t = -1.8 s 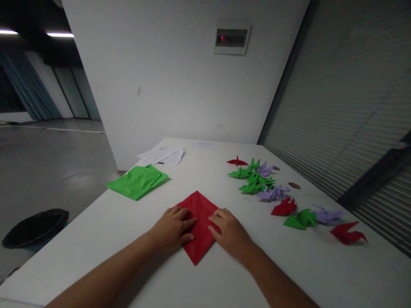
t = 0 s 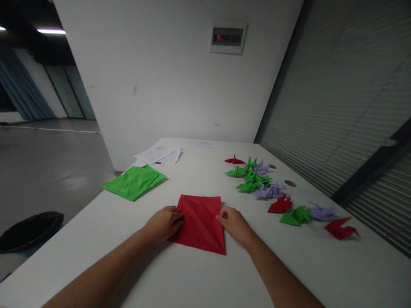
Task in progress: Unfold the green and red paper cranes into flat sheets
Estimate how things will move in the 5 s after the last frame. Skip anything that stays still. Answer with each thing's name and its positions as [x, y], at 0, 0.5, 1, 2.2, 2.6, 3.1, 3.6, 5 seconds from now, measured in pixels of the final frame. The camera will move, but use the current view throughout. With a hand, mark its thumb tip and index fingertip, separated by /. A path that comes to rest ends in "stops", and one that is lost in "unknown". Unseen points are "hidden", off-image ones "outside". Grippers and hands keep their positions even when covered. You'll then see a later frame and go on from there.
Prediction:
red paper sheet: [200, 222] [200, 216] [200, 213] [198, 235] [197, 234] [198, 237] [200, 231] [194, 226]
left hand: [181, 222]/[183, 224] [179, 211]/[175, 195] [184, 210]/[180, 199] [172, 220]/[182, 224] [172, 222]/[181, 227] [189, 239]/[203, 227] [186, 235]/[195, 217] [181, 212]/[184, 207]
right hand: [219, 216]/[221, 220] [219, 212]/[222, 212] [219, 211]/[220, 212] [228, 222]/[222, 228] [209, 228]/[201, 213] [204, 243]/[194, 223] [209, 241]/[204, 219] [208, 242]/[200, 217]

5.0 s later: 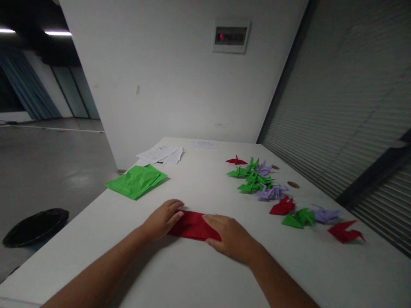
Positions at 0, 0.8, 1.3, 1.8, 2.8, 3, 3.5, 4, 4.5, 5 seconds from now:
red paper sheet: [195, 226] [202, 219] [204, 222] [202, 221] stops
left hand: [182, 212]/[185, 207] [189, 238]/[190, 241] [188, 233]/[192, 231] [187, 236]/[191, 226] [186, 233]/[189, 228] [188, 228]/[191, 225] [183, 228]/[188, 209] [184, 228]/[188, 216] [182, 228]/[187, 212] [179, 219]/[181, 207]
right hand: [208, 242]/[201, 217] [224, 210]/[221, 216] [230, 223]/[228, 221] [215, 230]/[211, 215] [219, 224]/[215, 211] [218, 229]/[215, 213] [219, 223]/[217, 207] [221, 225]/[219, 213] [221, 225]/[218, 213] [222, 222]/[221, 210]

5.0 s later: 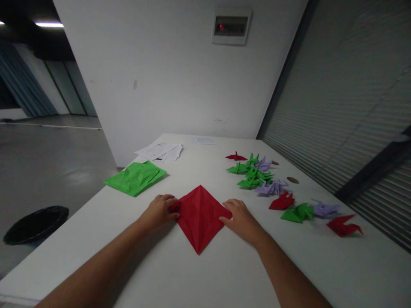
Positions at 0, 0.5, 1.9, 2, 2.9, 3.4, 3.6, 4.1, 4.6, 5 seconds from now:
left hand: [178, 215]/[180, 203] [179, 217]/[181, 207] [180, 207]/[179, 196] [182, 209]/[179, 191] [184, 216]/[185, 207] [185, 213]/[187, 208] [188, 215]/[186, 207] [187, 214]/[186, 206] [187, 211]/[187, 210] [185, 217]/[193, 213]
right hand: [222, 218]/[221, 206] [224, 213]/[224, 208] [222, 208]/[221, 203] [223, 207]/[222, 202] [215, 216]/[214, 202] [214, 216]/[212, 207] [213, 218]/[211, 207] [213, 214]/[211, 205] [213, 214]/[211, 208] [211, 217]/[209, 212]

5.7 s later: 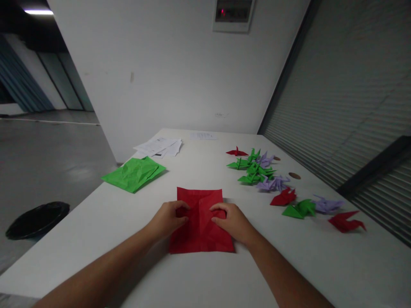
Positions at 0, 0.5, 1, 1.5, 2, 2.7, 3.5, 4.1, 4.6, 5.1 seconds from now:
red paper sheet: [200, 220] [200, 220] [198, 215] [199, 217] [201, 215] [199, 209] [202, 215] stops
left hand: [186, 219]/[190, 211] [186, 217]/[192, 208] [183, 213]/[188, 208] [187, 221]/[193, 204] [186, 209]/[184, 191] [187, 210]/[187, 199] [191, 216]/[190, 203] [191, 213]/[190, 206] [192, 218]/[189, 206] [190, 207]/[182, 199]
right hand: [214, 219]/[208, 211] [212, 211]/[211, 197] [211, 223]/[208, 200] [209, 221]/[206, 199] [216, 213]/[213, 200] [217, 200]/[228, 186] [215, 209]/[215, 206] [213, 213]/[213, 209] [212, 213]/[211, 204] [214, 211]/[213, 206]

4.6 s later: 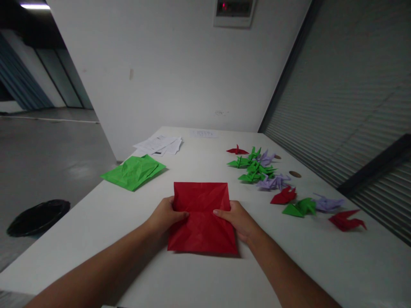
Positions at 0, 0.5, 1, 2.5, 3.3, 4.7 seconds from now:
red paper sheet: [202, 216] [202, 214] [205, 202] [201, 209] [203, 217] [198, 213]
left hand: [192, 216]/[189, 204] [189, 205]/[181, 198] [191, 211]/[183, 197] [187, 209]/[187, 204] [190, 214]/[191, 209] [185, 200]/[190, 196]
right hand: [211, 212]/[211, 203] [214, 210]/[213, 204] [216, 201]/[216, 195] [226, 201]/[221, 197] [218, 209]/[215, 204] [217, 210]/[215, 209]

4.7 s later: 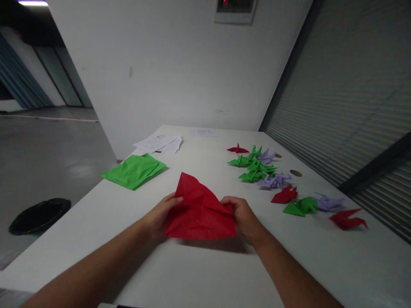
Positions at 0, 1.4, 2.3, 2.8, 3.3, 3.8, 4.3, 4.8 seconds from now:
red paper sheet: [199, 211] [196, 198] [192, 216] [187, 224] [187, 224] [189, 215] [188, 220] [189, 229]
left hand: [186, 199]/[190, 195] [193, 213]/[194, 208] [185, 202]/[183, 194] [186, 214]/[179, 201] [186, 213]/[177, 191] [187, 203]/[181, 195] [186, 201]/[184, 196] [188, 205]/[189, 199]
right hand: [218, 209]/[216, 208] [212, 210]/[216, 215] [210, 224]/[207, 226] [206, 226]/[205, 231] [207, 225]/[208, 227] [211, 220]/[205, 217] [209, 220]/[209, 221] [208, 223]/[211, 227]

